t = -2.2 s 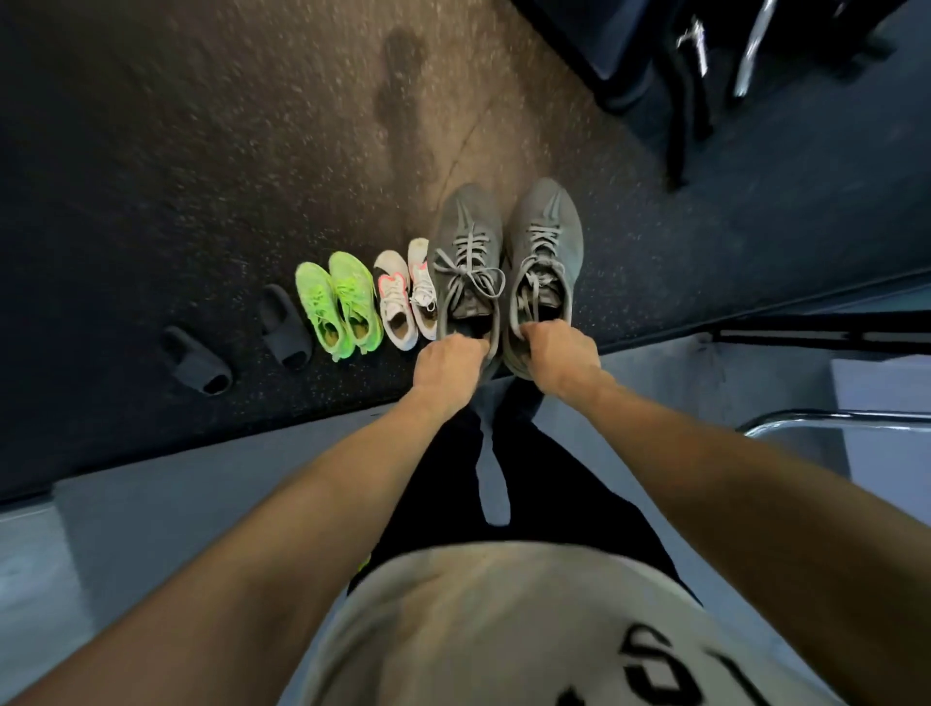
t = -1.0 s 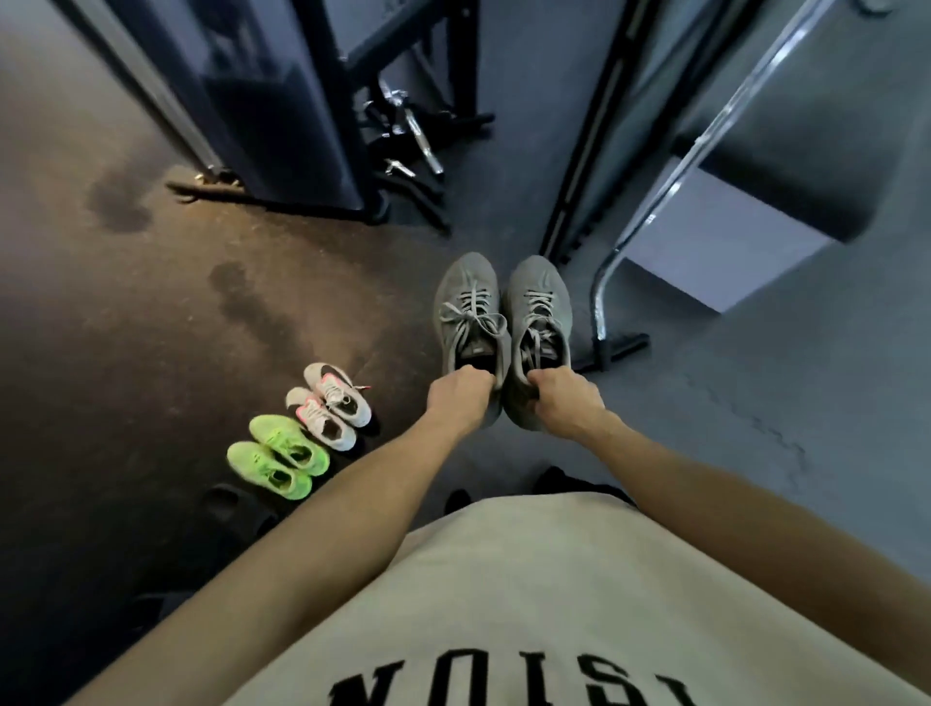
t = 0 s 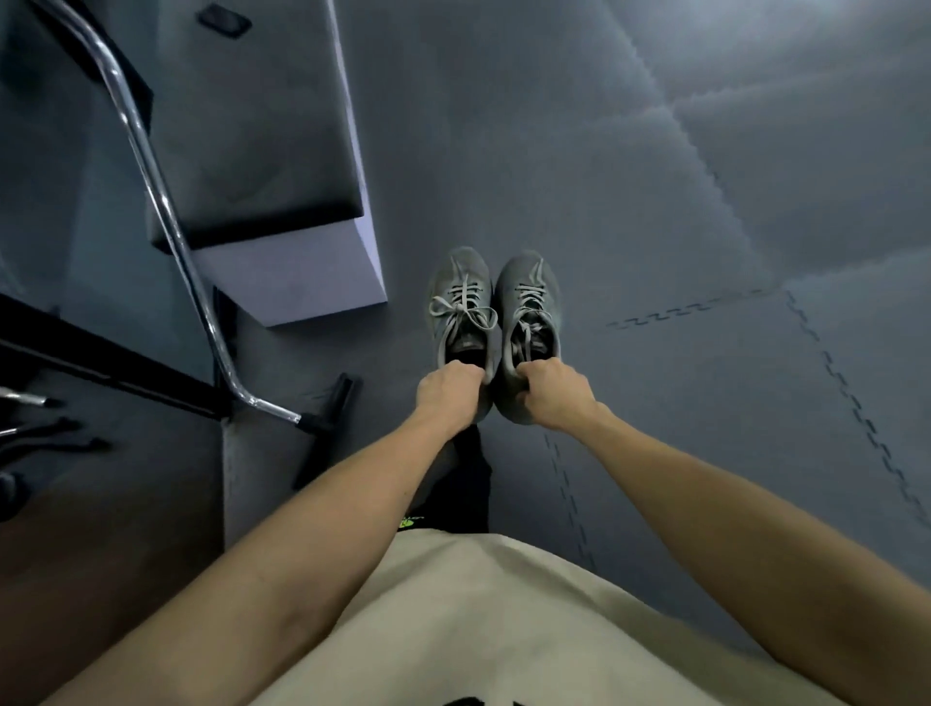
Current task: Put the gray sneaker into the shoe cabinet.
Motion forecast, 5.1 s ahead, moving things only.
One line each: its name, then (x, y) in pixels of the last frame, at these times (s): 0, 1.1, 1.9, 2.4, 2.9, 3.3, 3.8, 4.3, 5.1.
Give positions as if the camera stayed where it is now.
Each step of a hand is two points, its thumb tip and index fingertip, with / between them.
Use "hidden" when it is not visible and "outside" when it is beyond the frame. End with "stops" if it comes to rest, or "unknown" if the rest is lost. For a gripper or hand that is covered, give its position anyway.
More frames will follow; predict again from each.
gray sneaker: (464, 314) outside outside outside (418, 36) (396, 120) (351, 190) (322, 215) (326, 211)
gray sneaker: (529, 317) outside outside outside (413, 10) (390, 98) (347, 168) (322, 190) (328, 189)
left hand: (468, 384)/(477, 382) (581, 40)/(588, 42) outside outside (458, 29)/(459, 33) (430, 114)/(432, 113) (380, 183)/(378, 185) (353, 210)/(349, 212) (374, 209)/(345, 208)
right hand: (531, 385)/(524, 385) (631, 27)/(625, 32) outside outside (453, 3)/(451, 13) (425, 92)/(424, 97) (376, 164)/(369, 171) (352, 190)/(343, 195) (367, 193)/(344, 190)

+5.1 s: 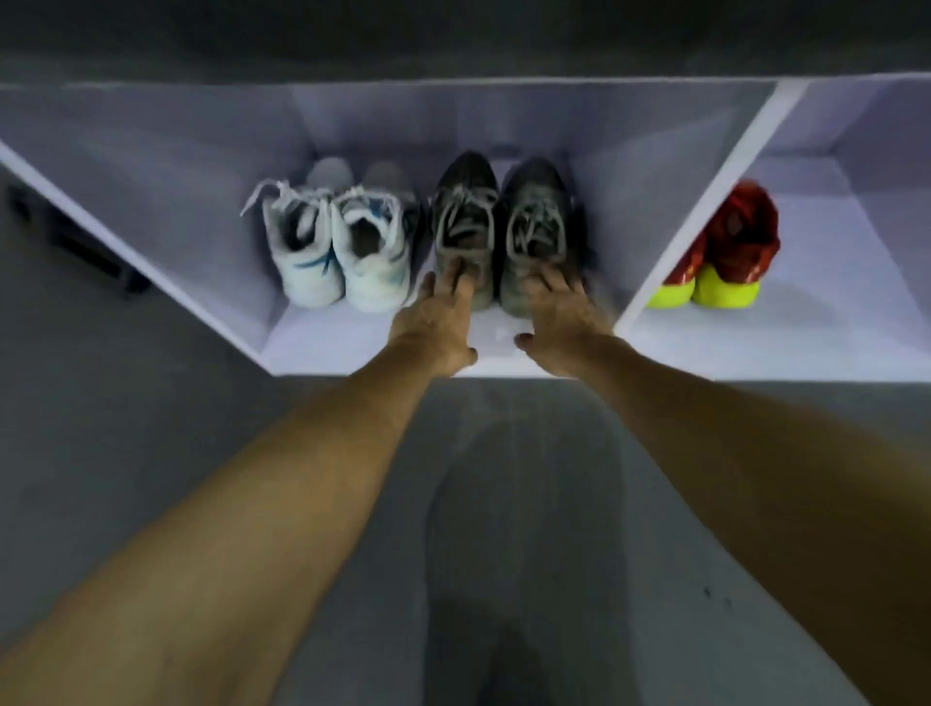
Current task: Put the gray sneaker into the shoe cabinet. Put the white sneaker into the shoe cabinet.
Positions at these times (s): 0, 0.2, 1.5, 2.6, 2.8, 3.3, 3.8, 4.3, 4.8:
gray sneaker: (464, 229) (458, 255) (458, 255) (458, 255) hidden hidden hidden hidden hidden
gray sneaker: (535, 234) (532, 257) (532, 257) (532, 257) hidden hidden hidden hidden hidden
left hand: (471, 359)/(467, 275) (479, 484)/(485, 398) unknown
right hand: (517, 340)/(525, 272) (546, 439)/(540, 377) unknown

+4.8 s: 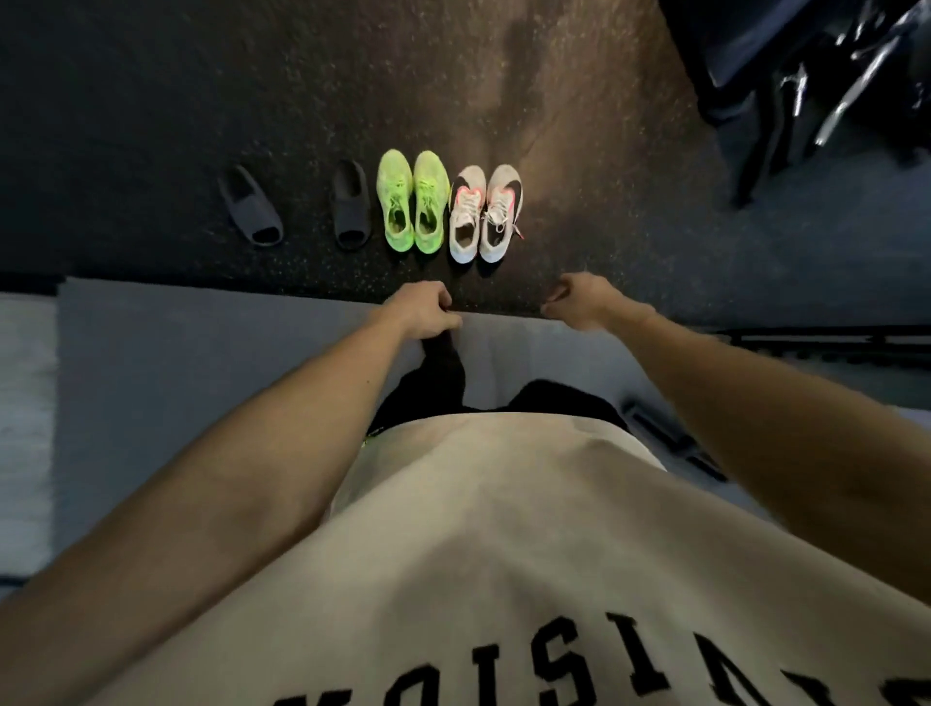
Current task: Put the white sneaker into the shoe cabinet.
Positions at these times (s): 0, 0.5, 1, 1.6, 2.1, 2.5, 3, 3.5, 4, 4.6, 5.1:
white sneaker with pink trim: (465, 214) (465, 214) (465, 214) (471, 219) (474, 187) (476, 161) (488, 165) (575, 267) (705, 600) outside outside
white sneaker with pink trim: (500, 213) (500, 213) (500, 213) (506, 225) (524, 195) (547, 169) (567, 180) (631, 328) (701, 690) outside outside
left hand: (461, 320)/(447, 304) (454, 240)/(446, 228) (468, 260)/(465, 242) (472, 260)/(472, 255) (474, 247)/(476, 244) (474, 248)/(477, 243) (488, 255)/(489, 250) (531, 360)/(530, 352) (607, 633)/(610, 617) outside outside
right hand: (543, 307)/(551, 303) (496, 229)/(505, 225) (482, 259)/(490, 238) (495, 261)/(497, 252) (508, 246)/(511, 235) (521, 246)/(527, 237) (540, 262)/(550, 255) (558, 395)/(571, 396) (604, 688)/(610, 690) outside outside

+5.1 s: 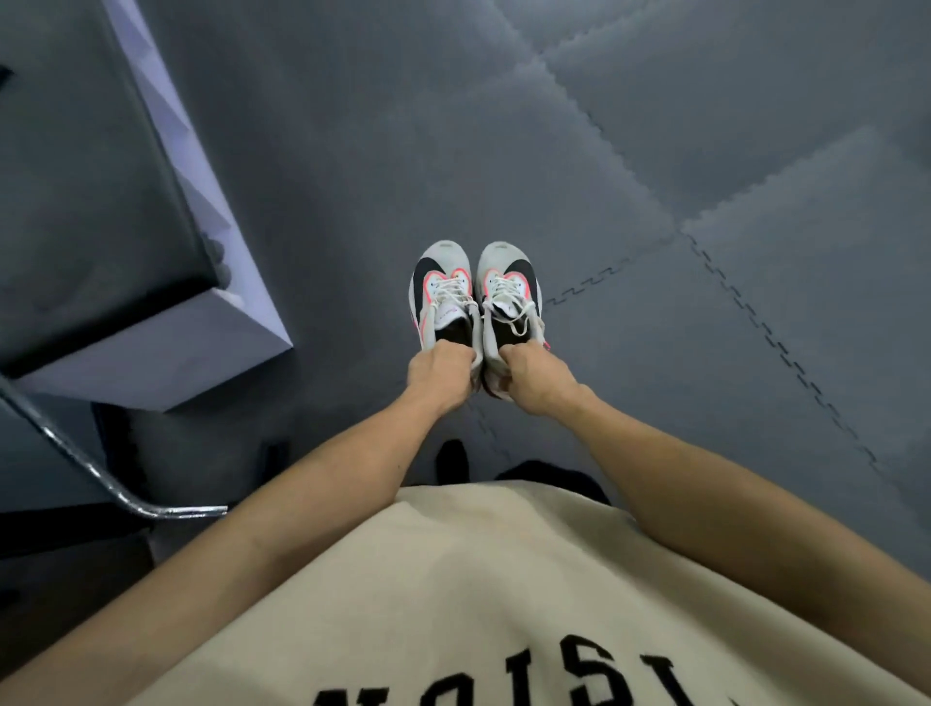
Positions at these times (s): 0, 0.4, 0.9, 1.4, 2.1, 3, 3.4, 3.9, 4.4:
white sneaker with pink trim: (445, 303) (512, 85) outside outside outside outside outside outside outside
white sneaker with pink trim: (511, 304) (562, 96) outside outside outside outside outside outside outside
left hand: (470, 367)/(467, 368) (513, 197)/(508, 201) (497, 44)/(495, 47) outside outside outside outside outside outside
right hand: (506, 368)/(513, 366) (544, 188)/(550, 189) (525, 16)/(531, 25) outside outside outside outside outside outside

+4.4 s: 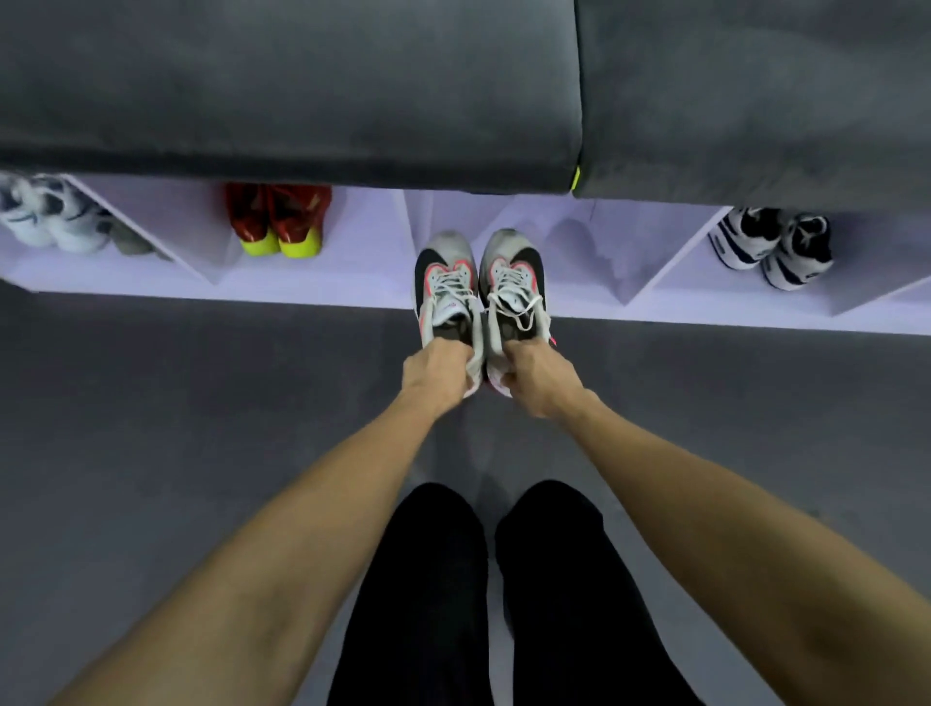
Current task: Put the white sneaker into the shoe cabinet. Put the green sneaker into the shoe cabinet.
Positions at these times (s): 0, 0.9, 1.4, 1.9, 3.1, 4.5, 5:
white sneaker with pink trim: (448, 301) (456, 224) (453, 229) (455, 228) (455, 228) hidden hidden
white sneaker with pink trim: (516, 300) (497, 222) (494, 226) (503, 223) (503, 223) hidden hidden
left hand: (463, 375)/(469, 373) (465, 253)/(464, 245) (462, 262)/(464, 231) (462, 319)/(456, 289) outside/(338, 700) outside outside
right hand: (509, 370)/(513, 365) (485, 261)/(486, 248) (478, 263)/(484, 245) (503, 314)/(504, 284) (629, 703)/(584, 565) outside outside

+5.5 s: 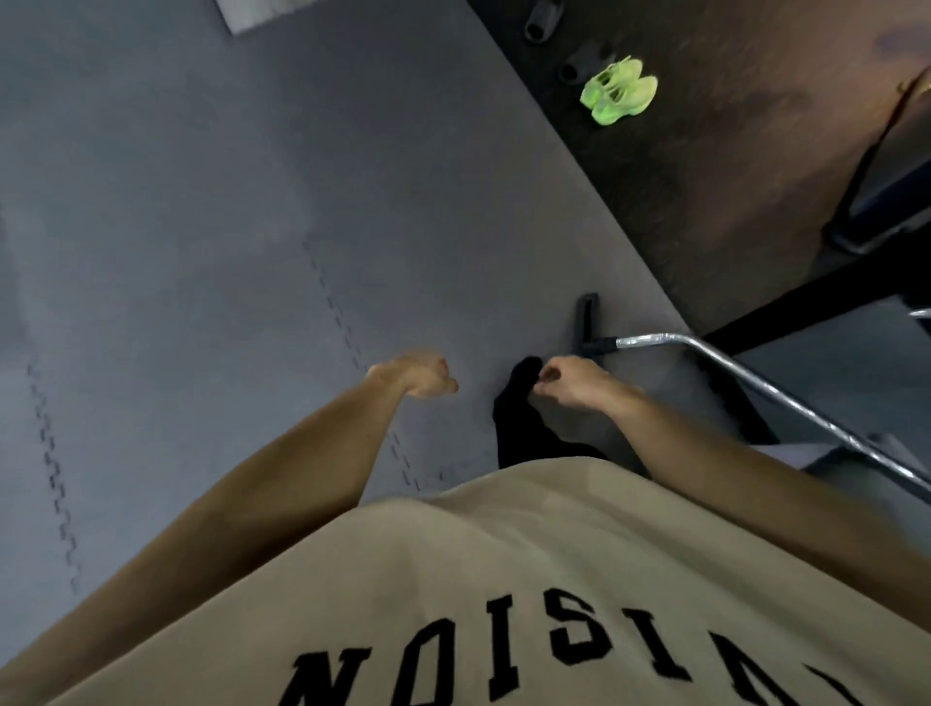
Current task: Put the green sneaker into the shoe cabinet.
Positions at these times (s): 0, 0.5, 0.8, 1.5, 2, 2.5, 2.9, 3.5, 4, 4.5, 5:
neon green sneaker: (611, 82) (611, 82) (611, 82) (611, 82) (611, 82) (611, 82) (611, 82) (605, 48) outside outside outside
neon green sneaker: (627, 99) (627, 99) (627, 99) (627, 99) (627, 99) (627, 99) (627, 99) (621, 61) outside outside outside
left hand: (456, 387)/(438, 388) (477, 167)/(468, 174) (482, 56)/(476, 65) outside outside (603, 16)/(605, 20) (585, 91)/(594, 89) (589, 50)/(590, 53) outside outside outside
right hand: (533, 389)/(541, 383) (557, 173)/(564, 176) (552, 57)/(557, 69) outside outside (618, 26)/(625, 39) (595, 99)/(604, 100) (601, 59)/(603, 62) outside outside outside

